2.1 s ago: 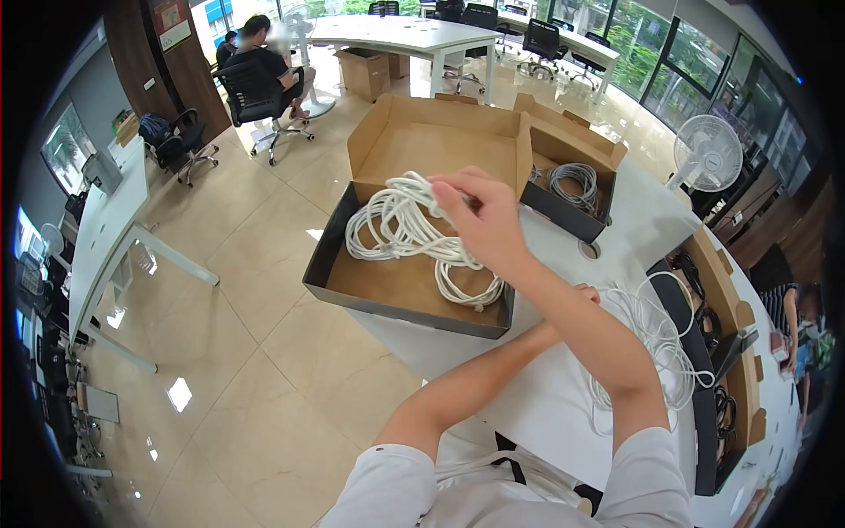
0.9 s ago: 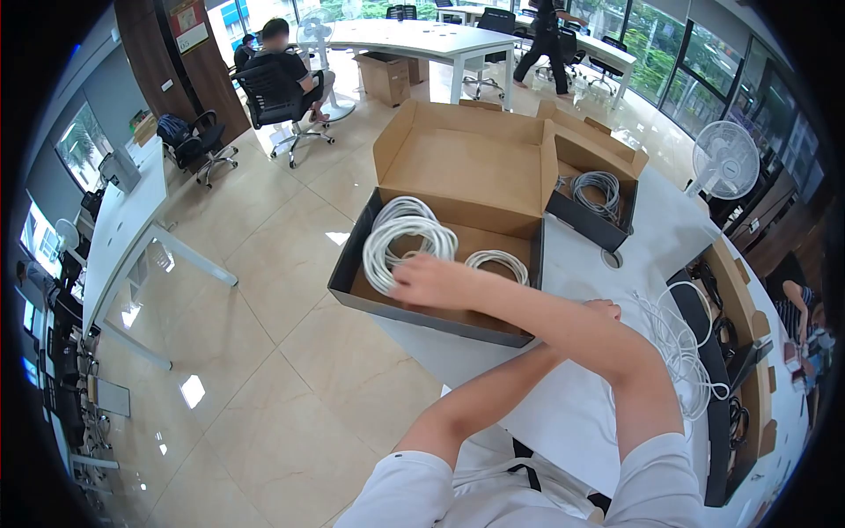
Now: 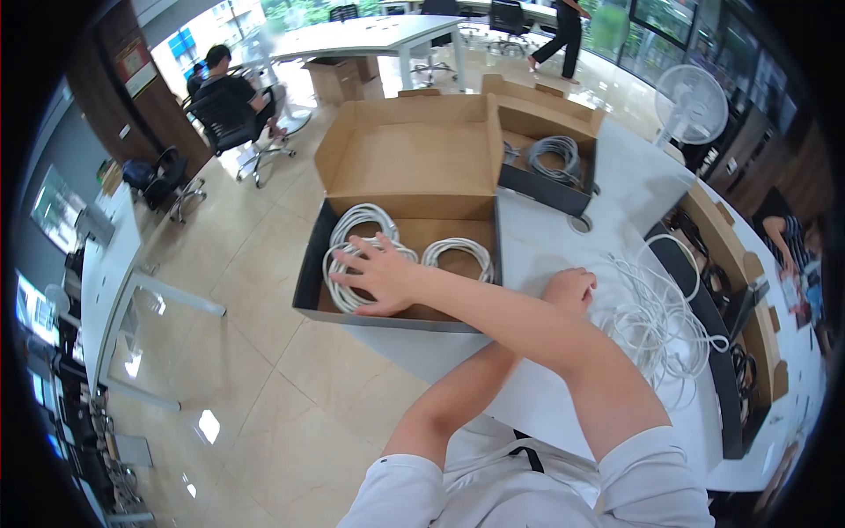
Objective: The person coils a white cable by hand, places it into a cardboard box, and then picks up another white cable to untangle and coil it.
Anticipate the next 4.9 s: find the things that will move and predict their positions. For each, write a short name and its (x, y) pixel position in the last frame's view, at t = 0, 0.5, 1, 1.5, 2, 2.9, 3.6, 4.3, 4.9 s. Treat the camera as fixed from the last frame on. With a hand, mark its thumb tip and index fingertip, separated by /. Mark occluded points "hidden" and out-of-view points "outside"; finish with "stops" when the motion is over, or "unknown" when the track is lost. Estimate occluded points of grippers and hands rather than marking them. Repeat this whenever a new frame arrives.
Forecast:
loose white cable: (644, 323) (644, 323) (644, 323) (644, 323) (644, 323) (646, 313) (617, 286) (611, 304) (614, 298)
left hand: (587, 291)/(592, 287) (587, 294)/(593, 290) (597, 287)/(601, 270) (585, 265)/(591, 248) (607, 293)/(607, 268) (636, 338)/(647, 327) (623, 273)/(624, 273) (629, 289)/(633, 289) (636, 303)/(630, 311)
right hand: (359, 313)/(335, 276) (395, 315)/(374, 264) (691, 339)/(700, 318) (733, 340)/(714, 316) (725, 333)/(699, 312) (709, 334)/(681, 320) (709, 332)/(680, 318) (668, 357)/(676, 336) (704, 320)/(696, 316)

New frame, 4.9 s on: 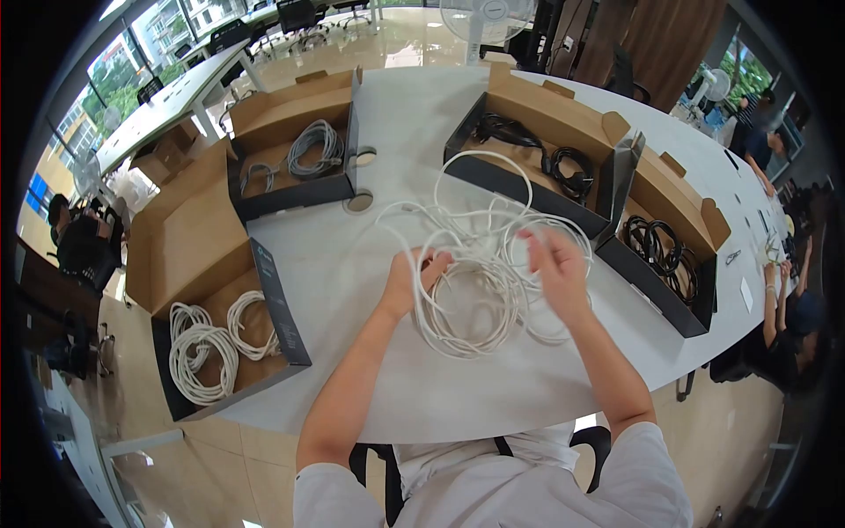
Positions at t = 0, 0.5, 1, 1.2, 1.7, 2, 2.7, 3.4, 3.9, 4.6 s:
loose white cable: (429, 257) (402, 240) (466, 226) (494, 227) (461, 224) (465, 224) (449, 220) (443, 220) (445, 222) (338, 311)
looped white cable: (502, 231) (583, 225) (562, 250) (558, 251) (549, 249) (545, 245) (544, 260) (546, 261) (543, 246) (566, 256)
left hand: (444, 257)/(445, 267) (368, 229)/(384, 224) (357, 224)/(366, 208) (393, 239)/(373, 209) (450, 258)/(442, 256) (448, 258)/(440, 259) (434, 262)/(434, 257) (430, 264)/(433, 259) (427, 258)/(431, 253) (317, 346)/(318, 341)
right hand: (533, 239)/(519, 239) (692, 234)/(683, 227) (642, 242)/(632, 243) (624, 244)/(617, 244) (602, 251)/(595, 252) (602, 252)/(594, 254) (557, 289)/(548, 279) (561, 291)/(552, 284) (575, 279)/(560, 283) (639, 265)/(613, 265)

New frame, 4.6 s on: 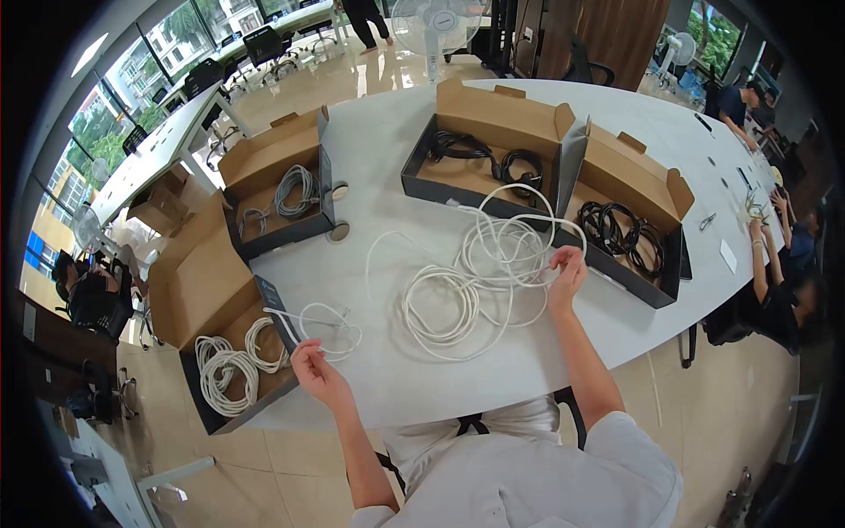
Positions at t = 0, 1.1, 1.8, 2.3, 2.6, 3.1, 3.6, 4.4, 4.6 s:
loose white cable: (327, 323) (349, 316) (346, 310) (337, 329) (295, 334) (271, 338) (256, 354) (240, 386) (203, 342)
looped white cable: (522, 251) (524, 295) (556, 267) (559, 269) (522, 290) (525, 279) (544, 273) (553, 301) (555, 298)
left hand: (316, 352)/(316, 348) (379, 349)/(368, 343) (366, 343)/(359, 341) (288, 357)/(310, 372) (243, 369)/(271, 384) (192, 392)/(212, 395) (160, 415)/(175, 417) (125, 396)/(137, 403) (120, 398)/(133, 400)
right hand: (580, 251)/(557, 254) (563, 280)/(553, 288) (618, 245)/(620, 243) (631, 232)/(637, 236) (545, 288)/(542, 284) (583, 287)/(574, 300) (625, 281)/(621, 286) (664, 287)/(660, 291) (667, 292)/(661, 297)

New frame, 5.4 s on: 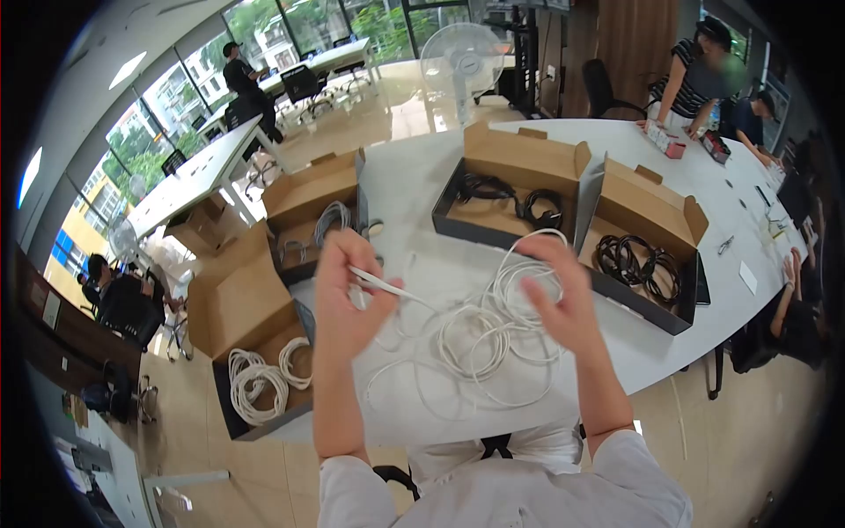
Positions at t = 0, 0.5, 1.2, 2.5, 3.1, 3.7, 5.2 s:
loose white cable: (389, 297) (401, 286) (442, 234) (380, 235) (408, 253) (433, 241) (424, 243)
left hand: (394, 280)/(362, 270) (405, 261)/(390, 257) (410, 252)/(394, 224) (335, 231)/(349, 226) (377, 241)/(384, 252) (373, 237)/(376, 250) (271, 256)/(288, 256)
right hand: (524, 283)/(525, 248) (449, 301)/(449, 288) (507, 219)/(496, 231) (535, 234)/(525, 201) (444, 304)/(438, 288) (499, 237)/(504, 241) (614, 202)/(610, 192)

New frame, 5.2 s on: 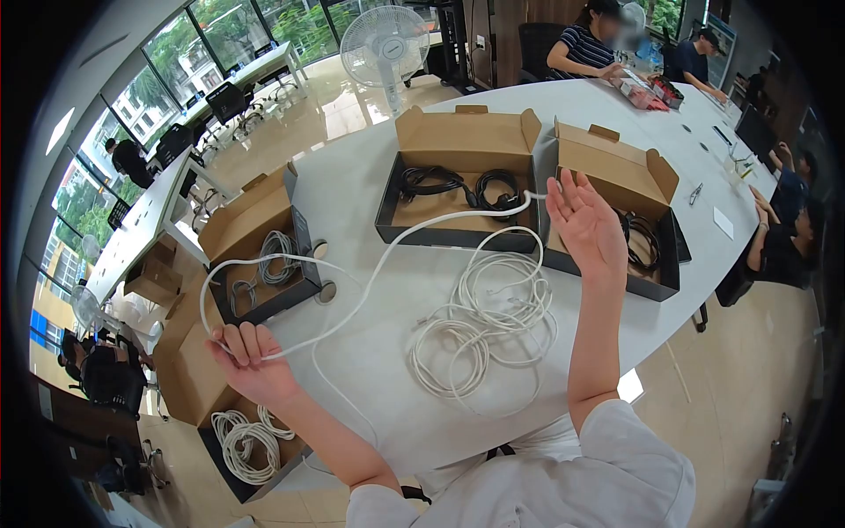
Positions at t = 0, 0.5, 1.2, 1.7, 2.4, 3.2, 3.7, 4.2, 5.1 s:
loose white cable: (363, 297) (381, 282) (421, 311) (439, 326) (419, 299) (405, 295) (423, 272) (426, 251) (392, 299)
left hand: (205, 341)/(220, 340) (311, 308)/(272, 273) (430, 347)/(419, 327) (447, 351)/(440, 339) (460, 316)/(464, 310) (437, 321)/(468, 314) (442, 308)/(429, 279) (396, 283)/(419, 268) (356, 298)/(367, 328)
right hand: (585, 187)/(579, 175) (580, 195)/(578, 184) (595, 203)/(598, 188) (651, 208)/(663, 188) (545, 234)/(543, 219) (481, 258)/(470, 258) (481, 246)/(484, 267) (485, 237)/(479, 251) (480, 245)/(482, 230)

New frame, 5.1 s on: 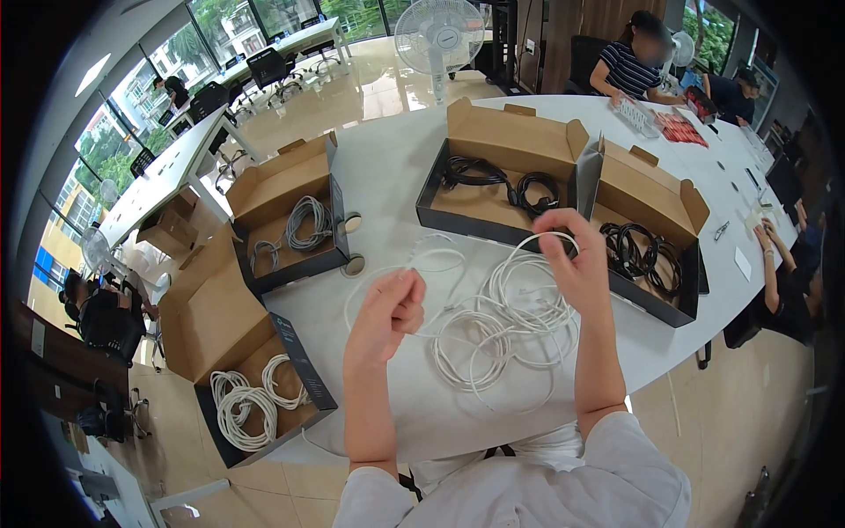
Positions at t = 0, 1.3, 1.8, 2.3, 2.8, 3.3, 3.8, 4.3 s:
loose white cable: (442, 277) (520, 247) (464, 265) (454, 275) (433, 283) (461, 298) (475, 291) (462, 293)
left hand: (406, 270)/(411, 302) (453, 253)/(473, 247) (457, 269)/(457, 263) (417, 255)/(442, 274) (438, 272)/(448, 289) (465, 294)/(459, 285) (465, 314)/(459, 317) (422, 291)/(435, 301)
right hand: (536, 238)/(539, 224) (597, 211)/(577, 239) (515, 234)/(515, 258) (509, 235)/(505, 263) (513, 251)/(510, 221) (508, 275)/(473, 253) (486, 311)/(476, 271) (494, 312)/(495, 305)

